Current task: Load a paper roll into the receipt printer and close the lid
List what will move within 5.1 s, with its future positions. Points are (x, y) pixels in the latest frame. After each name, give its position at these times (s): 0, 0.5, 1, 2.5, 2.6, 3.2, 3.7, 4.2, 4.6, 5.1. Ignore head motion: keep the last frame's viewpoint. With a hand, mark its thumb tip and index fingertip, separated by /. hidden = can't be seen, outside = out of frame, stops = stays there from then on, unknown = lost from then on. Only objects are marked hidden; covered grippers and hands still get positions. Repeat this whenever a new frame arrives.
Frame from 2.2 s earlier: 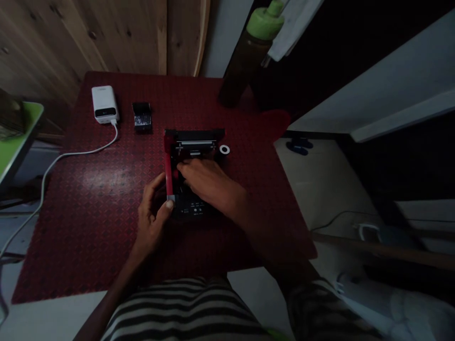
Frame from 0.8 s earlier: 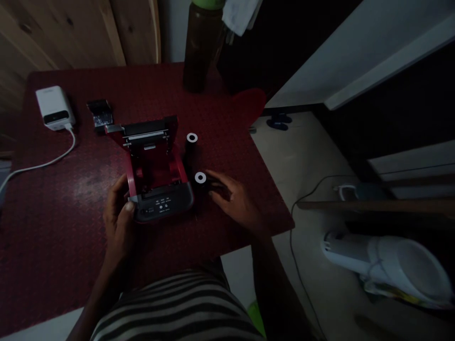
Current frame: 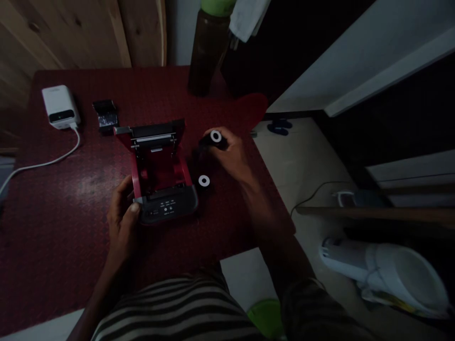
black paper roll with white core: (215, 141) (163, 179) (158, 175) (157, 181) (157, 182) hidden hidden hidden hidden (159, 181)
left hand: (137, 201)/(134, 176) (137, 202)/(136, 178) (137, 202)/(134, 178) (105, 147)/(111, 136) (101, 126)/(120, 128) (143, 184)/(136, 165) (141, 186)/(135, 167) (139, 201)/(133, 175) stops
right hand: (204, 148)/(203, 138) (169, 184)/(160, 181) (164, 175)/(157, 178) (175, 177)/(164, 191) (176, 181)/(165, 193) (176, 196)/(164, 199) (180, 198)/(161, 194) (196, 211)/(194, 191) (195, 210)/(197, 189) (194, 194)/(184, 181)

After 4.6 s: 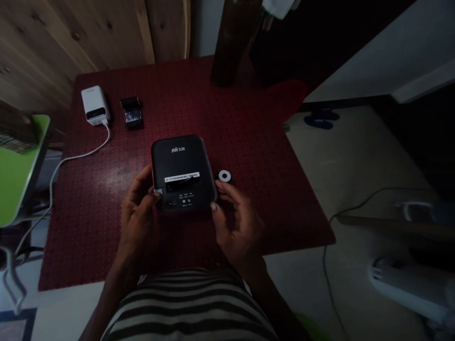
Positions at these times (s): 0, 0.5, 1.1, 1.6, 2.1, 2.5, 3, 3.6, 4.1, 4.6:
black and red receipt printer: (183, 175) (180, 166) stops
black paper roll with white core: (224, 179) (224, 179) (224, 179) (224, 179) (224, 179) (224, 179) (240, 180) (193, 167) (178, 175) (178, 170)
black paper roll with white core: hidden (179, 173) (177, 171) (212, 144) stops
right hand: (214, 204)/(217, 182) (214, 187)/(204, 173) (179, 162)/(170, 166) (209, 152)/(205, 141) (209, 152)/(210, 142) (233, 173)/(228, 162) (229, 184)/(229, 172) (190, 179)/(191, 156) (185, 184)/(173, 180) (185, 169)/(176, 174)

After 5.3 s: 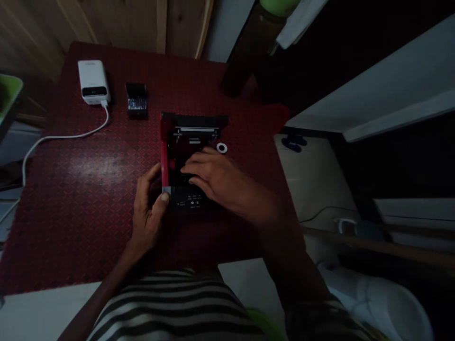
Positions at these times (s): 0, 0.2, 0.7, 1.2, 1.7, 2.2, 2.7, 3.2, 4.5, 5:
black and red receipt printer: (191, 165) (192, 165) (193, 165) (193, 169) (192, 171) (191, 174) (191, 175) (190, 174) (191, 165) (192, 166)
left hand: (165, 192)/(162, 164) (165, 192)/(162, 164) (155, 169)/(153, 146) (166, 108)/(169, 127) (165, 118)/(167, 131) (173, 177)/(164, 142) (172, 178)/(164, 146) (168, 188)/(164, 160) stops
right hand: (189, 177)/(179, 183) (185, 174)/(183, 184) (198, 177)/(193, 192) (203, 192)/(196, 201) (207, 195)/(196, 201) (204, 195)/(195, 201) (198, 197)/(194, 193) (203, 211)/(218, 186) (197, 171)/(184, 171) (191, 169)/(180, 166)

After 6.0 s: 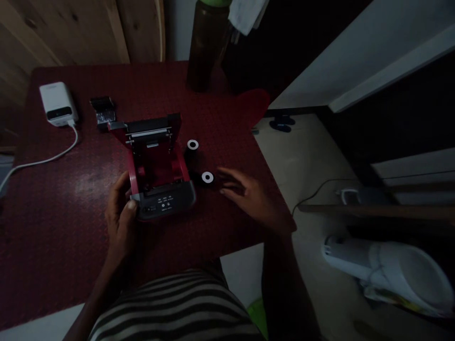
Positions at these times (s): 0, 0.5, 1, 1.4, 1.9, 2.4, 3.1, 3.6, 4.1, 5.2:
black and red receipt printer: (159, 170) (158, 170) (158, 170) (157, 170) (157, 169) (157, 170) (157, 179) (158, 179) (160, 178) (160, 174)
black paper roll with white core: (192, 150) (192, 148) (181, 156) (155, 169) (155, 172) (154, 177) hidden hidden hidden (158, 176)
left hand: (134, 198)/(131, 171) (134, 198)/(130, 172) (134, 198)/(130, 172) (135, 199)/(130, 174) (135, 199)/(130, 174) (123, 193)/(123, 171) (137, 177)/(124, 155) (141, 184)/(133, 159) (136, 195)/(131, 168) (139, 193)/(133, 170)
right hand: (221, 187)/(214, 169) (190, 154)/(186, 146) (186, 168)/(180, 154) (165, 171)/(158, 173) (164, 167)/(154, 174) (160, 181)/(159, 193) (167, 193)/(157, 197) (163, 193)/(153, 192) (184, 206)/(178, 190) (186, 213)/(191, 189)

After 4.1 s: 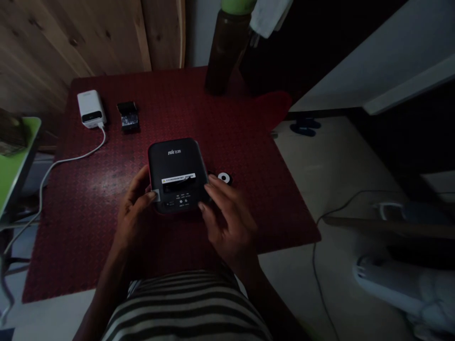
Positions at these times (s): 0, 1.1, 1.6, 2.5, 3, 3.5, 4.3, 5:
black paper roll with white core: (223, 181) (223, 181) (223, 181) (223, 181) (223, 181) (223, 181) (239, 185) (176, 171)
black paper roll with white core: hidden (177, 174) (176, 174) (175, 168) (220, 138) (210, 149) stops
right hand: (202, 204)/(197, 187) (202, 211)/(209, 188) (180, 167)/(170, 171) (179, 170)/(171, 168) (213, 143)/(218, 136) (223, 163)/(219, 150) (229, 194)/(228, 172) (185, 174)/(172, 175)

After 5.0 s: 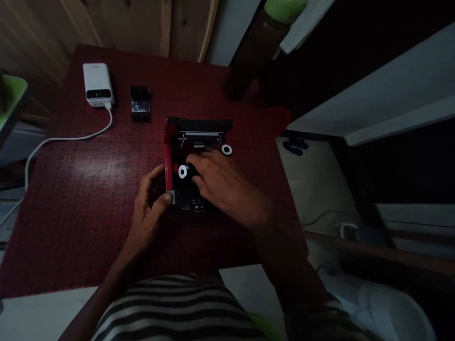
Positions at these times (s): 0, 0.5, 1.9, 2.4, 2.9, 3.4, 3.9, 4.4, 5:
right hand: (199, 176)/(185, 175) (194, 167)/(185, 174) (205, 177)/(196, 186) (204, 190)/(196, 199) (198, 195)/(196, 194) (214, 212)/(228, 189) (204, 213)/(214, 191) (231, 196)/(225, 182) (189, 169)/(178, 170)

